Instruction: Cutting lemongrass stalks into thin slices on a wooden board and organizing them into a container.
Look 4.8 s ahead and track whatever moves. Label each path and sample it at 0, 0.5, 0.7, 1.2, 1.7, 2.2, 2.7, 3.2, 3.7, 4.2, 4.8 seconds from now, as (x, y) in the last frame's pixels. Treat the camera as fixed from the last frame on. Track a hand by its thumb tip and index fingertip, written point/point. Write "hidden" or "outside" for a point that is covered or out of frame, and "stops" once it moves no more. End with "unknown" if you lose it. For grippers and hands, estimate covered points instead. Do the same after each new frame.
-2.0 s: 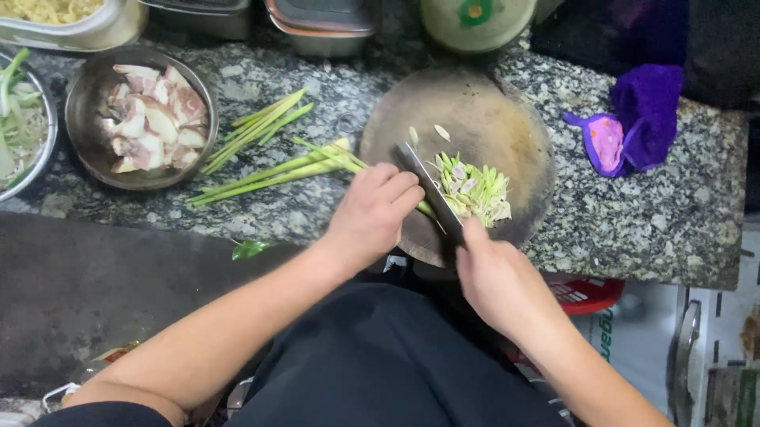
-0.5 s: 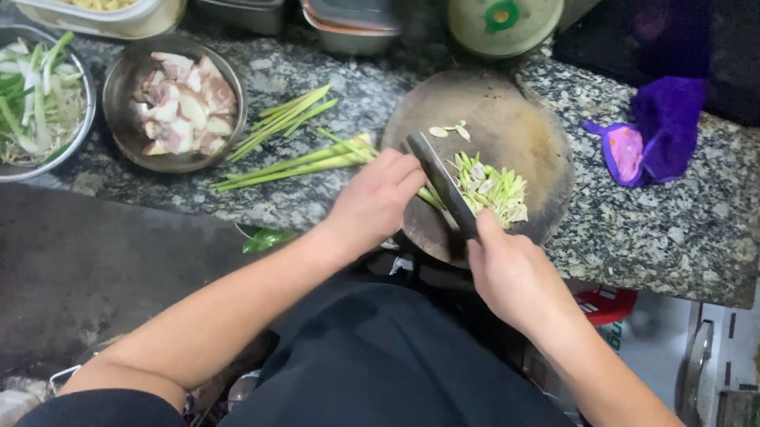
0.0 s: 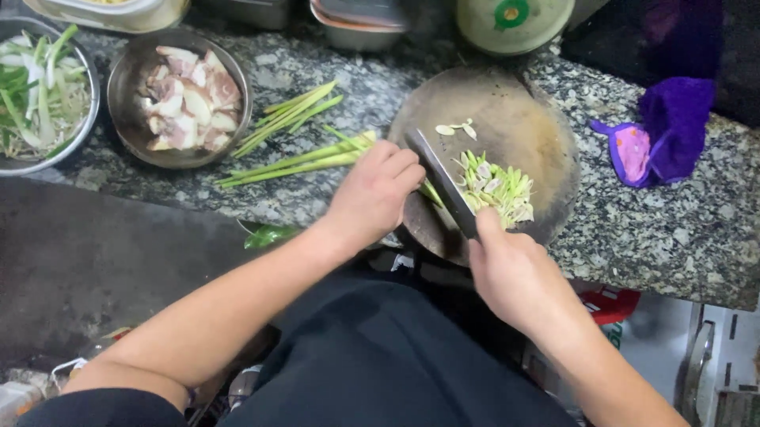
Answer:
cleaver with wooden handle: (443, 181) (424, 159) (429, 169) (443, 185) (435, 174) (428, 151) (450, 195) (454, 200) (490, 191) (488, 210) (459, 170)
lemongrass stalk: (382, 165) (379, 159) (382, 166) (403, 184) (409, 184) (405, 183) (298, 92) hidden hidden hidden hidden
lemongrass stalk: (300, 159) (300, 159) (300, 159) (300, 159) (300, 159) (300, 159) (300, 159) (322, 140) (421, 183) (430, 177) (435, 175)
left hand: (424, 178)/(419, 180) (417, 174)/(410, 178) (418, 175)/(411, 177) (426, 191)/(422, 195) (427, 187)/(420, 195) (428, 187)/(418, 192) (313, 106)/(325, 102) (356, 134)/(352, 126) (463, 206)/(458, 203) (435, 203)/(458, 202) (453, 196)/(462, 201)
right hand: (469, 245)/(479, 239) (452, 228)/(460, 220) (461, 233)/(469, 226) (465, 246)/(473, 238) (463, 248)/(469, 237) (448, 228)/(456, 223) (460, 262)/(483, 270) (474, 261)/(485, 256) (503, 259)/(510, 256) (524, 274)/(535, 278) (499, 248)/(497, 232)

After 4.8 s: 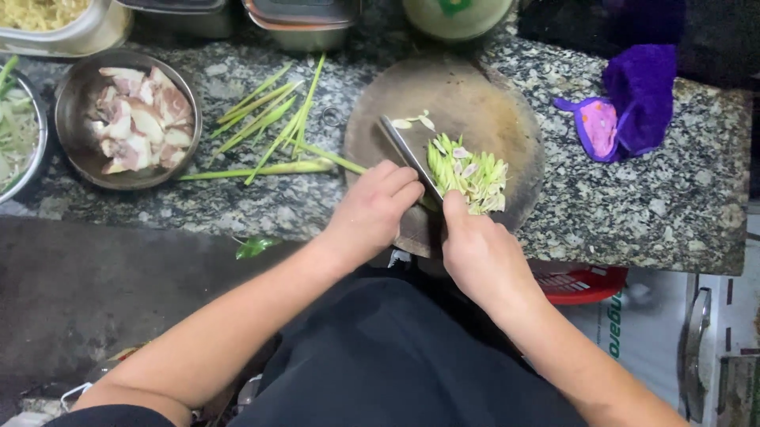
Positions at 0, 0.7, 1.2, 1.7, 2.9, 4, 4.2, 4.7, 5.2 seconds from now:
cleaver with wooden handle: (412, 164) (421, 179) (431, 191) (426, 179) (424, 191) (421, 187) (402, 172) (382, 152) (386, 159)
lemongrass stalk: (368, 174) (348, 171) (350, 172) (340, 175) (319, 181) (313, 179) (314, 181) (296, 182) (293, 192)
left hand: (408, 191)/(420, 195) (406, 194)/(415, 196) (401, 189)/(409, 189) (397, 189)/(409, 190) (387, 186)/(393, 190) (376, 189)/(389, 189) (380, 188)/(390, 190) (375, 179)/(383, 185) (374, 179)/(376, 186)
right hand: (458, 239)/(457, 222) (458, 247)/(464, 231) (470, 259)/(477, 243) (463, 245)/(469, 231) (460, 255)/(469, 244) (455, 251)/(466, 237) (438, 237)/(448, 224) (426, 223)/(430, 208) (426, 227)/(433, 216)

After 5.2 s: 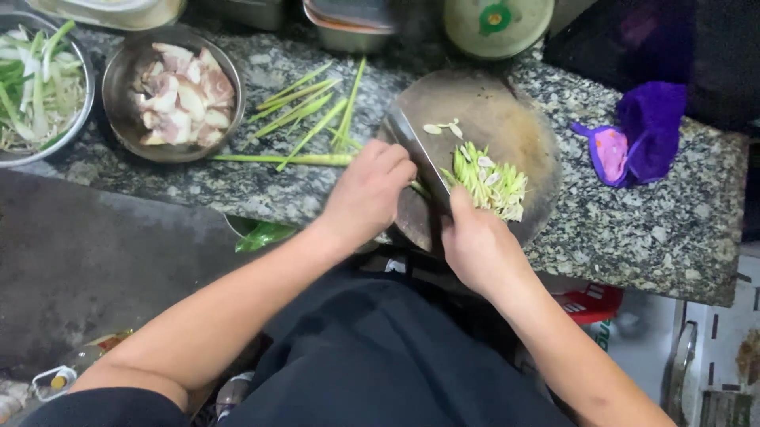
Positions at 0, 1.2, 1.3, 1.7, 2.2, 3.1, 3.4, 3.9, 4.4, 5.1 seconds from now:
cleaver with wooden handle: (418, 160) (403, 146) (400, 142) (439, 190) (469, 186) (475, 217) (453, 184) (459, 201) (467, 207) (449, 178)
lemongrass stalk: (287, 159) (287, 159) (287, 159) (299, 157) (365, 141) (404, 171) stops
left hand: (408, 176)/(408, 184) (408, 175)/(400, 177) (406, 175)/(397, 172) (343, 162)/(330, 147) (414, 160)/(417, 142) (431, 199)/(449, 203) (445, 198)/(448, 205) (442, 196)/(448, 203) (429, 197)/(445, 202) (439, 193)/(445, 203)
right hand: (450, 228)/(456, 219) (429, 216)/(437, 206) (424, 212)/(434, 203) (450, 250)/(465, 251) (475, 246)/(485, 244) (503, 285)/(517, 288) (477, 254)/(483, 245) (484, 270)/(491, 253) (480, 275)/(496, 273) (466, 251)/(473, 240)

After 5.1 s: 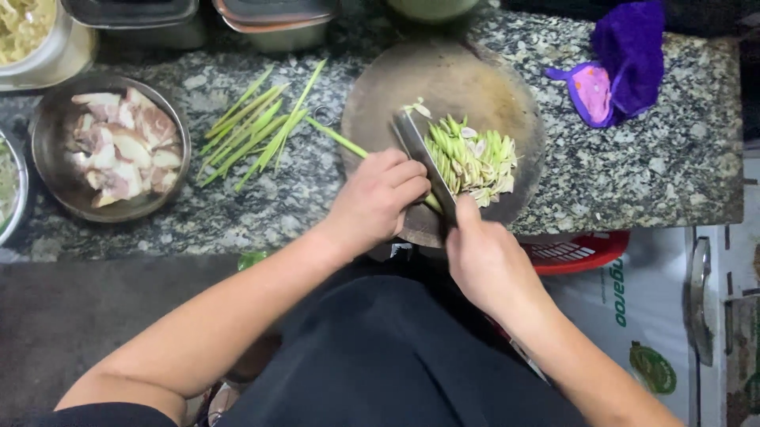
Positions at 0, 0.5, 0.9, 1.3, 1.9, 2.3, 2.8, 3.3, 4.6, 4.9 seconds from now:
cleaver with wooden handle: (425, 163) (435, 177) (428, 173) (432, 184) (411, 154) (407, 154) (397, 142) (397, 143) (382, 132) (390, 154)
lemongrass stalk: (374, 161) (369, 165) (369, 165) (363, 161) (358, 160) (353, 159) (352, 157) (348, 151) (330, 150) (323, 154)
left hand: (417, 186)/(426, 192) (412, 187)/(424, 190) (406, 180)/(416, 185) (399, 178)/(414, 181) (397, 177)/(403, 182) (396, 175)/(401, 181) (392, 170)/(397, 176) (387, 166)/(385, 174) (370, 159)/(368, 166) (356, 157)/(364, 165)
right hand: (459, 237)/(465, 222) (465, 247)/(474, 229) (457, 239)/(465, 225) (457, 250)/(467, 242) (442, 232)/(449, 218) (439, 231)/(445, 215) (434, 223)/(436, 209) (428, 223)/(436, 214) (416, 210)/(422, 190) (417, 221)/(428, 203)

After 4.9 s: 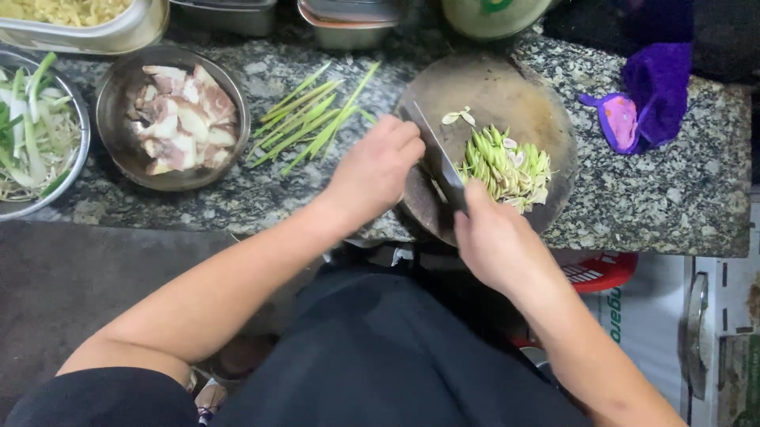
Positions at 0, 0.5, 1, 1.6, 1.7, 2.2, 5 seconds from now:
cleaver with wooden handle: (435, 153) (421, 127) (547, 138) (520, 102) (523, 110) (526, 114) hidden
bunch of thin green lemongrass tops: (305, 117) (305, 117) (322, 97) (327, 131) (326, 135) (256, 325) hidden
pile of sliced lemongrass: (506, 168) (506, 168) (485, 170) stops
left hand: (410, 150)/(414, 159) (412, 150)/(415, 158) (350, 141)/(328, 105) (317, 140)/(317, 128) (312, 152)/(320, 141) (268, 332)/(276, 330) (96, 348)/(97, 336)
right hand: (460, 217)/(469, 202) (448, 205)/(455, 183) (542, 215)/(548, 205) (568, 176)/(555, 134) (568, 183)/(558, 134) (603, 177)/(607, 136) outside

